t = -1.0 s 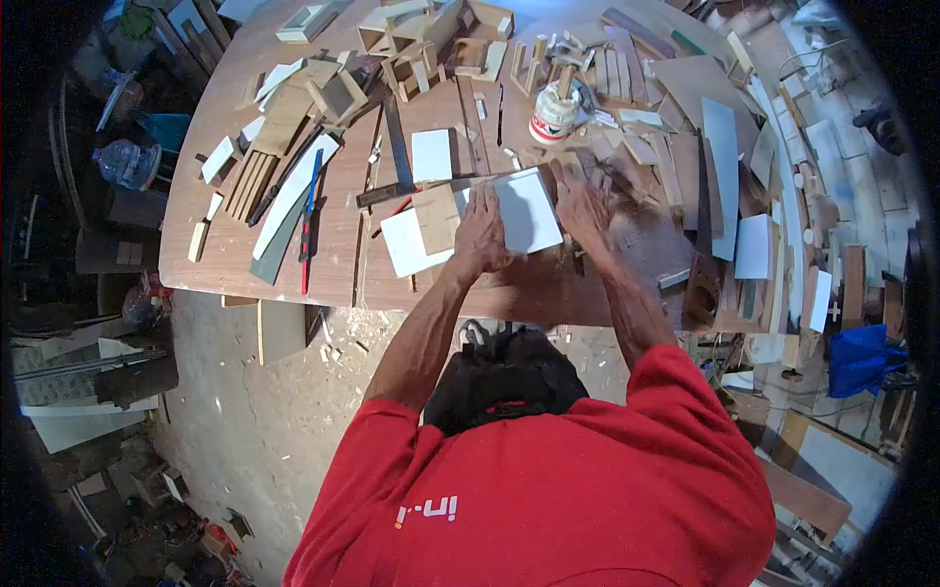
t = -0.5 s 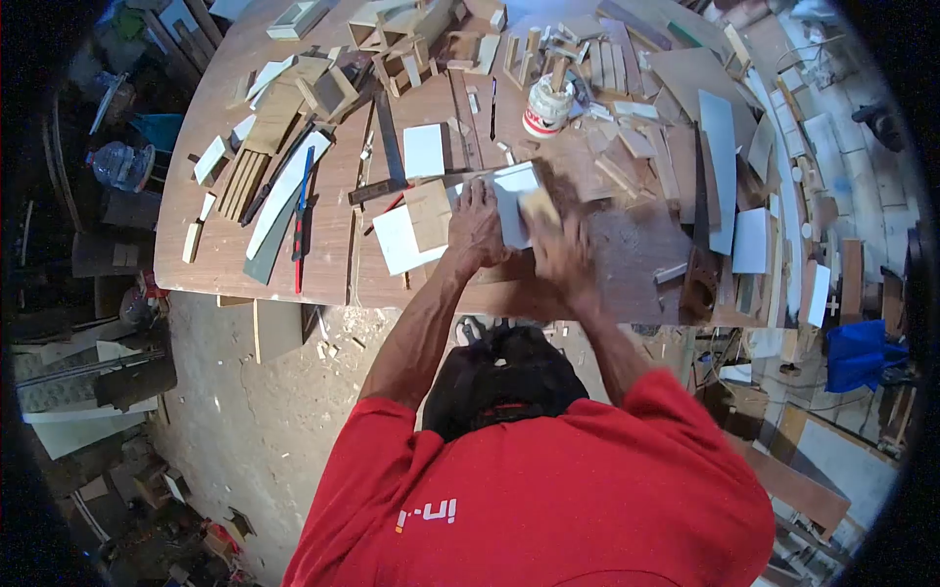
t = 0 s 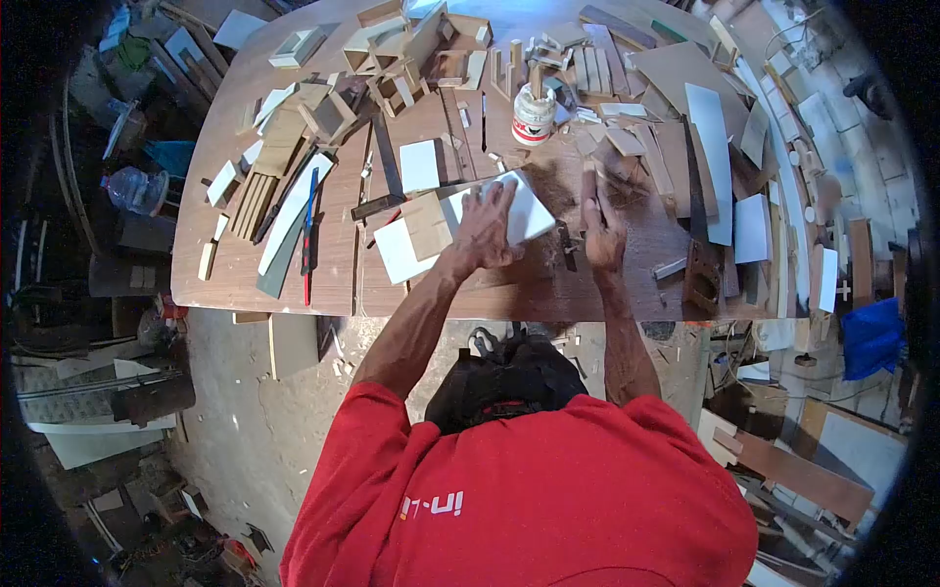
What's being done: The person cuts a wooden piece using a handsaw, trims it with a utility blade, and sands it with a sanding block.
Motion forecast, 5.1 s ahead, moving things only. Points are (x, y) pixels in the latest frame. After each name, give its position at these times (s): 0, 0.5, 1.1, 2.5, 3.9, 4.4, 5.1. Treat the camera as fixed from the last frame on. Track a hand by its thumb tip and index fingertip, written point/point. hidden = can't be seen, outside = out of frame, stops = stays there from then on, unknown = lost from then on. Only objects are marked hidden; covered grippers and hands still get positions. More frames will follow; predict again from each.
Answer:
wooden sanding block: (592, 191) (568, 214) (550, 209) (527, 165) (581, 244) (541, 231) (524, 211)
left hand: (510, 245)/(510, 181) (491, 207)/(497, 204) (499, 213)/(476, 212) (503, 198)/(496, 173) (500, 250)/(525, 185) (492, 196)/(481, 168) (491, 200)/(482, 169)
right hand: (587, 202)/(596, 183) (570, 218)/(575, 202) (544, 231)/(551, 203) (532, 185)/(528, 160) (584, 263)/(587, 248) (531, 257)/(541, 230) (517, 238)/(522, 212)

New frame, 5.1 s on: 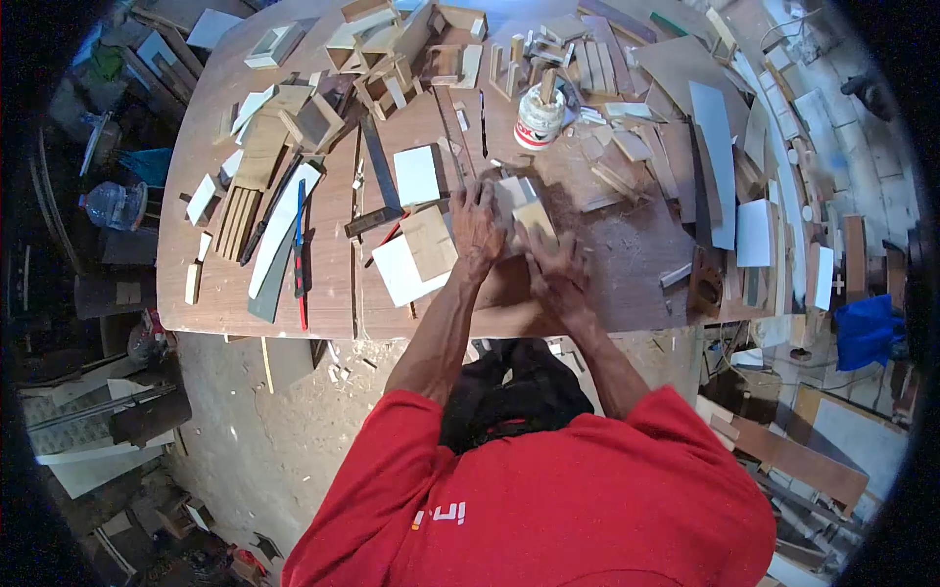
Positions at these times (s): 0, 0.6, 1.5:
wooden sanding block: (535, 227) (568, 260) (544, 231)
right hand: (529, 256)/(532, 229) (567, 283)/(575, 257) (533, 255)/(541, 226)

